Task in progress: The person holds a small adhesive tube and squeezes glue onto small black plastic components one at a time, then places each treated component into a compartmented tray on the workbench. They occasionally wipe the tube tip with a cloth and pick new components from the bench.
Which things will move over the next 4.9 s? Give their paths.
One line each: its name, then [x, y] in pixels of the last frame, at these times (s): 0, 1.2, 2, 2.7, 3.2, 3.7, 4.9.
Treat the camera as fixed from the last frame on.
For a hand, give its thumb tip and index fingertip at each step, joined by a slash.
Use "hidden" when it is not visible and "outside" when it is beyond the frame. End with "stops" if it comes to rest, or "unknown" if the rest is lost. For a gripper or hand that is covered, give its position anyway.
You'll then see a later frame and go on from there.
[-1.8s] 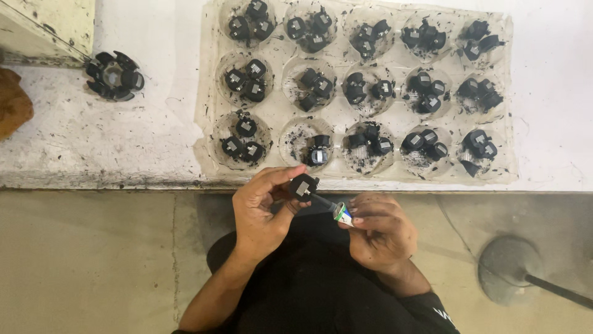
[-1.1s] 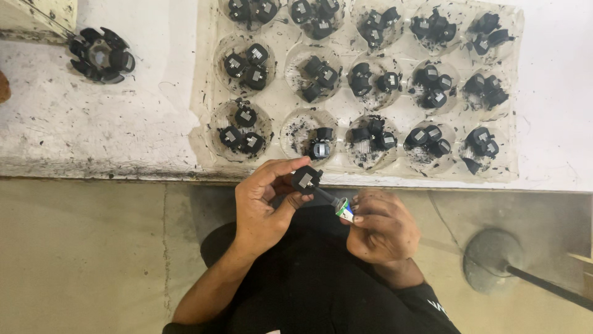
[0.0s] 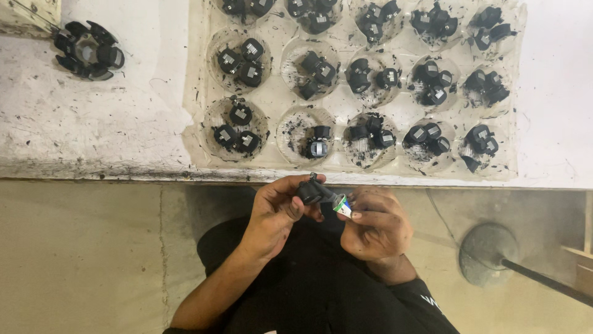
small adhesive tube: [341, 205] [392, 185] [344, 213] [344, 213] [344, 213] [357, 212] [380, 206]
small black plastic component: [310, 192] [286, 126] [290, 127] stops
small black plastic component: [317, 148] hidden [303, 181] [310, 185] [308, 182] [319, 193] [296, 157]
left hand: [300, 201]/[312, 183] [327, 145]/[306, 142] [307, 195]/[308, 169] [309, 197]/[311, 167] [310, 196]/[309, 162] [314, 207]/[318, 178] [299, 169]/[292, 144]
right hand: [351, 202]/[362, 211] [385, 193]/[413, 197] [344, 212]/[368, 223] [353, 208]/[365, 217] [355, 210]/[363, 220] [351, 210]/[378, 217] [377, 211]/[402, 216]

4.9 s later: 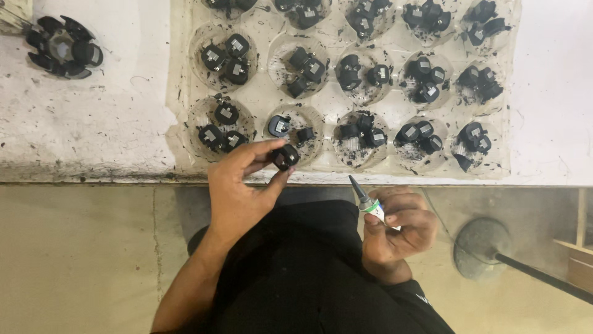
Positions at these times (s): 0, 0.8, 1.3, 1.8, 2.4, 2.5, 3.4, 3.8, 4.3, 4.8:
small adhesive tube: [372, 207] [387, 184] [367, 182] [360, 171] [341, 205] [331, 212] [330, 212] [330, 209] [352, 200] [334, 213]
small black plastic component: [306, 135] [306, 135] [318, 135] [263, 163] [288, 180] [290, 180] [296, 180] [298, 177] [301, 186] [303, 197]
left hand: [289, 169]/[281, 143] [298, 159]/[270, 145] [321, 143]/[321, 131] [254, 153]/[263, 139] [299, 192]/[288, 160] [295, 190]/[288, 161] [302, 196]/[296, 161] [306, 193]/[299, 160] [297, 199]/[302, 171] [295, 207]/[307, 184]
right hand: [368, 211]/[393, 216] [383, 188]/[406, 198] [367, 191]/[388, 190] [377, 183]/[381, 174] [340, 204]/[362, 207] [335, 210]/[356, 216] [341, 211]/[349, 218] [335, 210]/[347, 215] [345, 203]/[372, 210] [329, 213]/[353, 223]

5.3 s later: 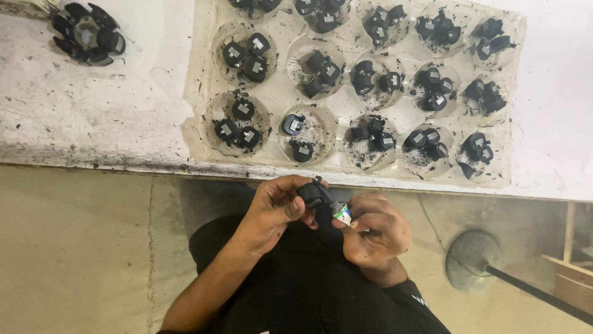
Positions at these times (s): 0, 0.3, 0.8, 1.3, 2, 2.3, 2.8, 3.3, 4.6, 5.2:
small adhesive tube: [341, 212] [348, 208] [389, 208] [387, 188] [259, 177] [170, 150] [168, 165] [172, 184] [206, 192] [215, 199]
stained orange cloth: outside outside outside outside outside [64, 98] [115, 119] [126, 136] [180, 147] [184, 150]
small black plastic component: [311, 194] [310, 190] [321, 133] stops
left hand: [299, 202]/[313, 186] [302, 201]/[306, 174] [326, 144]/[312, 126] [275, 109]/[260, 91] outside [106, 132]/[87, 127] [145, 177]/[135, 154] [148, 189]/[136, 174] [176, 195]/[166, 173] [188, 197]/[178, 183]
right hand: [341, 212]/[359, 219] [343, 212]/[369, 216] [384, 211]/[408, 219] [383, 189]/[410, 194] [263, 184]/[283, 174] [178, 154]/[189, 143] [172, 164]/[179, 155] [177, 187]/[184, 172] [218, 197]/[223, 187] [211, 208]/[213, 204]

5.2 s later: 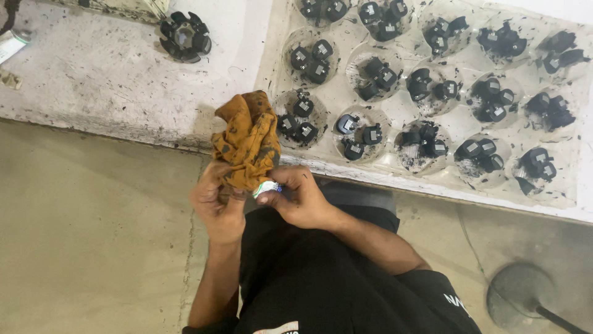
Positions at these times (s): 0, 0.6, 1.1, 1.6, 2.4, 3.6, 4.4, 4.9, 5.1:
small adhesive tube: [265, 188] [262, 189] [266, 212] [289, 199] [284, 202] [287, 182] [293, 201] [356, 181] [379, 183]
stained orange cloth: [247, 139] [248, 141] [256, 160] [270, 156] [277, 151] [266, 144] [260, 149] [75, 74] [97, 33]
left hand: [243, 183]/[235, 169] [241, 181]/[236, 168] [233, 195]/[238, 176] [271, 197]/[259, 186] [255, 192]/[255, 167] [258, 186]/[247, 172] [238, 187]/[234, 173] [52, 89]/[51, 75] [72, 56]/[71, 46]
right hand: [261, 196]/[263, 193] [262, 188]/[260, 199] [286, 224]/[279, 221] [291, 206]/[304, 192] [293, 215]/[290, 207] [294, 181]/[299, 173] [289, 200]/[305, 200] [354, 184]/[370, 189] [375, 185]/[392, 192]

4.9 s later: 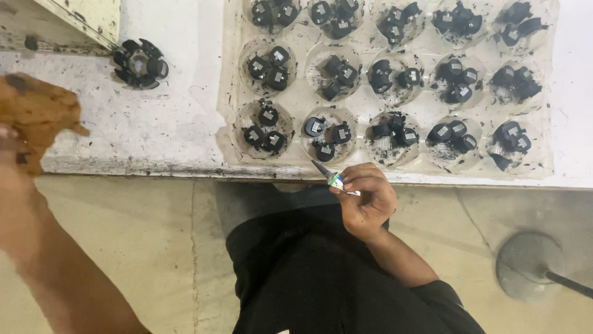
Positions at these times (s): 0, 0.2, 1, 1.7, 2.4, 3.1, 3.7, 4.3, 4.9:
small adhesive tube: [335, 181] [360, 179] [386, 179] [361, 205] [354, 213] [353, 215] [359, 214] [356, 213] [394, 222]
stained orange cloth: [37, 116] [49, 74] [89, 78] stops
small black plastic component: [333, 66] [333, 66] [322, 125] [311, 183] [321, 188] [317, 185] [330, 201] [326, 199] [310, 155]
left hand: [20, 133]/[17, 120] [33, 98]/[31, 89] [325, 70]/[341, 61] [318, 190]/[312, 168] [319, 199]/[320, 171] [323, 196]/[319, 169] [324, 212]/[331, 189] [316, 206]/[328, 188] [315, 166]/[305, 140]
right hand: [335, 184]/[349, 187] [356, 181]/[373, 186] [381, 182]/[403, 188] [359, 204]/[382, 210] [364, 209]/[374, 217] [366, 214]/[371, 220] [356, 214]/[377, 221] [356, 213]/[372, 218] [387, 221]/[413, 228]

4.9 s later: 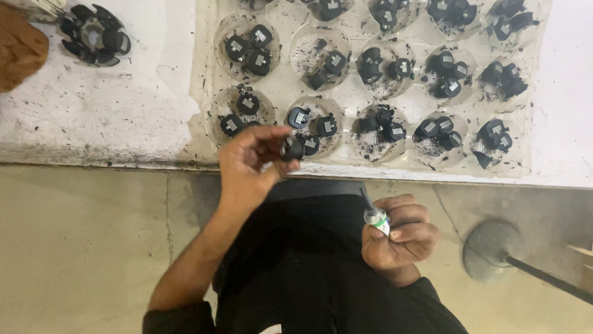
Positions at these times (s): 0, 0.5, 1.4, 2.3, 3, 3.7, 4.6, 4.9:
small adhesive tube: [377, 219] [372, 197] [387, 185] [343, 209] [341, 213] [339, 215] [351, 215] [351, 218]
small black plastic component: [293, 148] [312, 43] stops
small black plastic component: [318, 79] [318, 79] [307, 81] [302, 182] [308, 184] [308, 182] [322, 201] [322, 198]
left hand: [298, 158]/[288, 130] [296, 43]/[299, 37] [300, 88]/[299, 77] [309, 189]/[307, 157] [314, 199]/[315, 161] [319, 197]/[317, 162] [315, 212]/[332, 190] [310, 206]/[329, 189]
right hand: [370, 219]/[396, 225] [364, 199]/[390, 209] [383, 191]/[406, 174] [340, 212]/[362, 215] [345, 217]/[359, 222] [339, 215]/[356, 223] [350, 214]/[371, 226] [347, 216]/[368, 227]

